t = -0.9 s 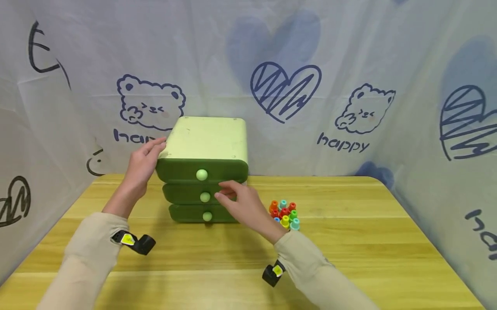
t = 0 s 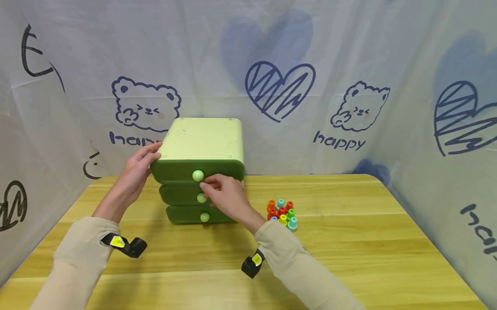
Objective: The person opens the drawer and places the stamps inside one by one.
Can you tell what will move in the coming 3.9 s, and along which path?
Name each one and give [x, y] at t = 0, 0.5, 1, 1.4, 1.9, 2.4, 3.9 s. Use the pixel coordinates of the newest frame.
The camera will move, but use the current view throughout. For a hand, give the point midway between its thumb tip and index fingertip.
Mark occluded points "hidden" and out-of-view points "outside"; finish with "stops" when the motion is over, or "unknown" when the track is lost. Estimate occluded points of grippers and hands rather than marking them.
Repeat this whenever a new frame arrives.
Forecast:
green drawer with round knob: [198, 171] [198, 171] [198, 171] [198, 172] [195, 176] [195, 180] [193, 189]
right hand: [202, 182] [198, 179] [196, 179] [197, 181] [196, 186] [196, 192] [193, 207]

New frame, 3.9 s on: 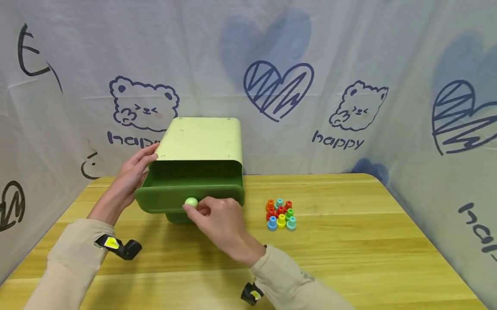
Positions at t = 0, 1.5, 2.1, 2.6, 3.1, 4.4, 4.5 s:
green drawer with round knob: [191, 189] [190, 198] stops
right hand: [192, 207] [191, 222] [192, 229] [222, 203] [262, 185] [289, 213] [288, 214]

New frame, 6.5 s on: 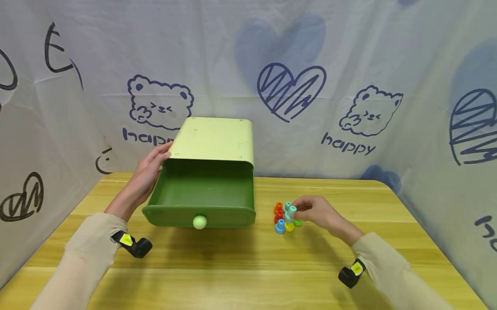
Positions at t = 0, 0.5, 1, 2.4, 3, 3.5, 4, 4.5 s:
teal stamp: [290, 214] [277, 207] [268, 187] [221, 187] [223, 200] stops
right hand: [287, 209] [274, 204] [266, 185] [221, 187] [218, 187] [222, 184] [242, 181] [269, 182]

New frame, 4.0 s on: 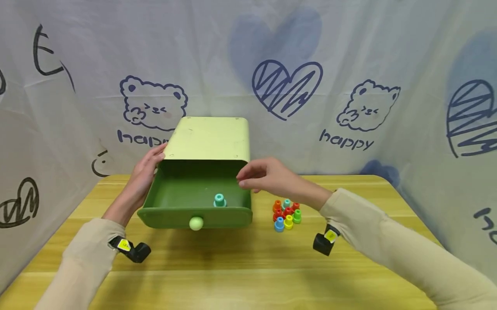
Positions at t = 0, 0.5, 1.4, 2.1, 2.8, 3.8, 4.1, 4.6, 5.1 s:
yellow stamp: [289, 222] [289, 222] [289, 222] [289, 222] [287, 221] [290, 220] [290, 216] [284, 218] [278, 214]
right hand: [239, 182] [266, 182] [291, 205] [289, 214] [285, 216] [288, 213] [288, 211] [283, 211] [276, 209]

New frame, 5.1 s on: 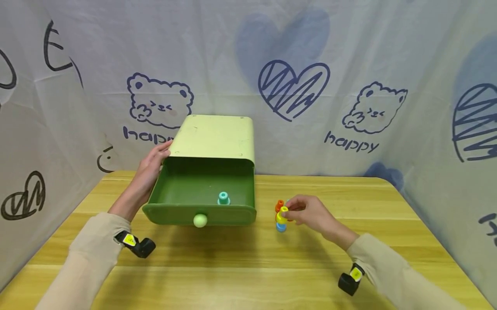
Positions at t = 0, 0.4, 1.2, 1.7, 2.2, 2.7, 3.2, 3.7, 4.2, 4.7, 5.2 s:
yellow stamp: [283, 214] [277, 210] [269, 187] [251, 178] [236, 178] [232, 182] [226, 186] stops
right hand: [280, 209] [275, 203] [267, 182] [249, 173] [235, 174] [231, 179] [225, 184] [225, 182] [231, 178] [259, 170] [277, 197]

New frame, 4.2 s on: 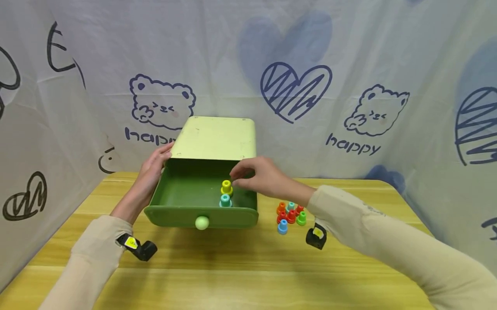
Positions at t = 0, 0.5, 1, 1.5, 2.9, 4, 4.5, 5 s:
blue stamp: [283, 227] [283, 227] [283, 227] [283, 227] [287, 225] [283, 218] [280, 206] [277, 194]
right hand: [233, 180] [260, 172] [278, 199] [282, 217] [283, 216] [278, 210] [275, 200] [272, 190]

